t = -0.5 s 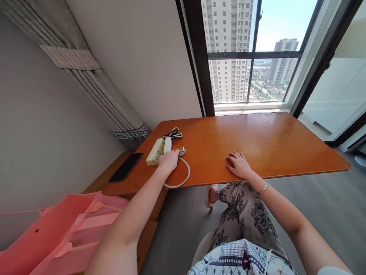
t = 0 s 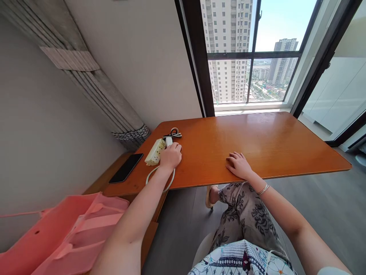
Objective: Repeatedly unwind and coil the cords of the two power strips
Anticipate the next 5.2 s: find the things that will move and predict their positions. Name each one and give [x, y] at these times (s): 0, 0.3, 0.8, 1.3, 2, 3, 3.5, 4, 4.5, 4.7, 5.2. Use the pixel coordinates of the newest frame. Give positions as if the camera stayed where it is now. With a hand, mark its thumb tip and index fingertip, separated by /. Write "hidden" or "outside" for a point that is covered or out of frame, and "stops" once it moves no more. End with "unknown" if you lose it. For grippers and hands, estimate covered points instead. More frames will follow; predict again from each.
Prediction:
left hand: [179, 151]/[182, 152] [209, 150]/[209, 148] [215, 151]/[216, 149] [216, 152]/[217, 151] [217, 153]/[218, 154] stops

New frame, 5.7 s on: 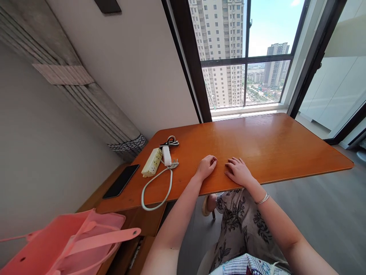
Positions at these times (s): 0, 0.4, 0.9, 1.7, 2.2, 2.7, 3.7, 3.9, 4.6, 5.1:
pale yellow power strip with black cord: [152, 162] [152, 162] [152, 162] [152, 162] [152, 162] [155, 156] [160, 155] [177, 152] [208, 158] [207, 160]
white power strip with white cord: [166, 156] [166, 156] [166, 156] [166, 156] [166, 156] [166, 156] [170, 153] [185, 152] [214, 166] [211, 175]
left hand: [216, 161]/[217, 163] [216, 161]/[217, 163] [216, 161]/[217, 163] [216, 162]/[217, 163] [185, 152]/[178, 142] [174, 158]/[152, 156] [174, 157]/[166, 158] [185, 156]/[181, 155] [208, 170]/[211, 165] [216, 157]/[214, 151]
right hand: [225, 172]/[225, 165] [225, 172]/[224, 165] [225, 172]/[225, 165] [225, 173]/[224, 166] [225, 172]/[224, 166] [225, 172]/[224, 166] [225, 172]/[225, 166] [226, 172]/[225, 164] [233, 161]/[240, 149] [233, 161]/[234, 155]

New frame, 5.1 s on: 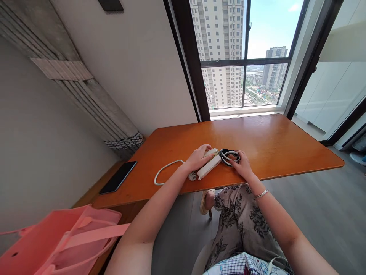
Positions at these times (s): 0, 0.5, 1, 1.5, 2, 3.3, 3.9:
pale yellow power strip with black cord: [205, 156] [197, 158] stops
left hand: [213, 154]/[212, 148] [233, 158]/[230, 151] [233, 159]/[234, 153] [230, 160]/[230, 146] [228, 166]/[232, 148] [228, 161]/[228, 143] [225, 155]/[226, 143]
right hand: [229, 159]/[231, 152] [235, 153]/[231, 152] [232, 152]/[228, 152] [230, 158]/[230, 151] [227, 164]/[231, 148] [229, 162]/[232, 151] [231, 161]/[233, 153]

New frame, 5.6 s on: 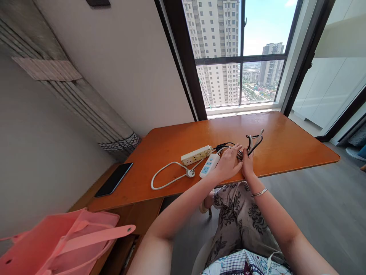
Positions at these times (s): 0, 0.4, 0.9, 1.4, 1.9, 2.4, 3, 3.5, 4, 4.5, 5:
white power strip with white cord: [209, 166] [209, 158] [208, 151] [208, 146] [206, 149] [205, 146] [206, 154] [210, 163] [208, 165] hidden hidden
left hand: [240, 163]/[243, 147] [212, 161]/[220, 153] [211, 155]/[218, 146] [211, 148]/[215, 138] [211, 149]/[211, 140] [209, 147]/[205, 138] [211, 155]/[207, 146] [209, 167]/[216, 159] [220, 167]/[220, 165] [218, 145]/[219, 142] [220, 149]/[219, 144]
right hand: [244, 148]/[243, 146] [262, 146]/[253, 149] [257, 144]/[260, 146] [255, 146]/[259, 147] [259, 149]/[263, 147] [260, 148]/[263, 143] [256, 150]/[256, 144] [260, 148]/[261, 143] [260, 148]/[262, 143] [261, 148]/[262, 143] [242, 159]/[240, 156]

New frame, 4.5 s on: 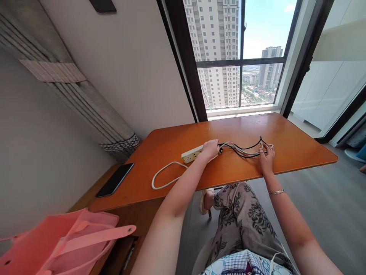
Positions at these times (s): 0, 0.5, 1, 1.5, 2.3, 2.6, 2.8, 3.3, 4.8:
pale yellow power strip with black cord: [195, 153] [194, 153] [192, 153] [185, 157] [168, 155] [164, 158] [163, 159] [161, 159] [162, 162]
left hand: [218, 146]/[219, 143] [221, 150]/[219, 145] [221, 151]/[219, 146] [214, 145]/[217, 145] [192, 137]/[195, 136] [188, 138]/[191, 138] [186, 139]/[189, 138] [185, 140]/[189, 139] [190, 145]/[193, 143]
right hand: [261, 149]/[261, 144] [242, 160]/[240, 157] [243, 147]/[241, 144] [235, 141]/[235, 142] [309, 120]/[312, 119] unknown

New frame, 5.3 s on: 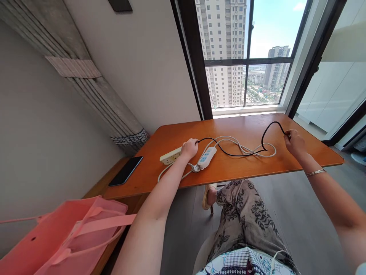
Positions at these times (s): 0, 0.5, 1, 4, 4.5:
left hand: [197, 142]/[199, 141] [197, 143]/[199, 142] [197, 144]/[199, 143] [187, 133]/[188, 134] [191, 136]/[192, 137]
right hand: [284, 136]/[284, 134] [266, 143]/[270, 142] [264, 146]/[266, 145] [304, 128]/[308, 137] [302, 119]/[301, 126]

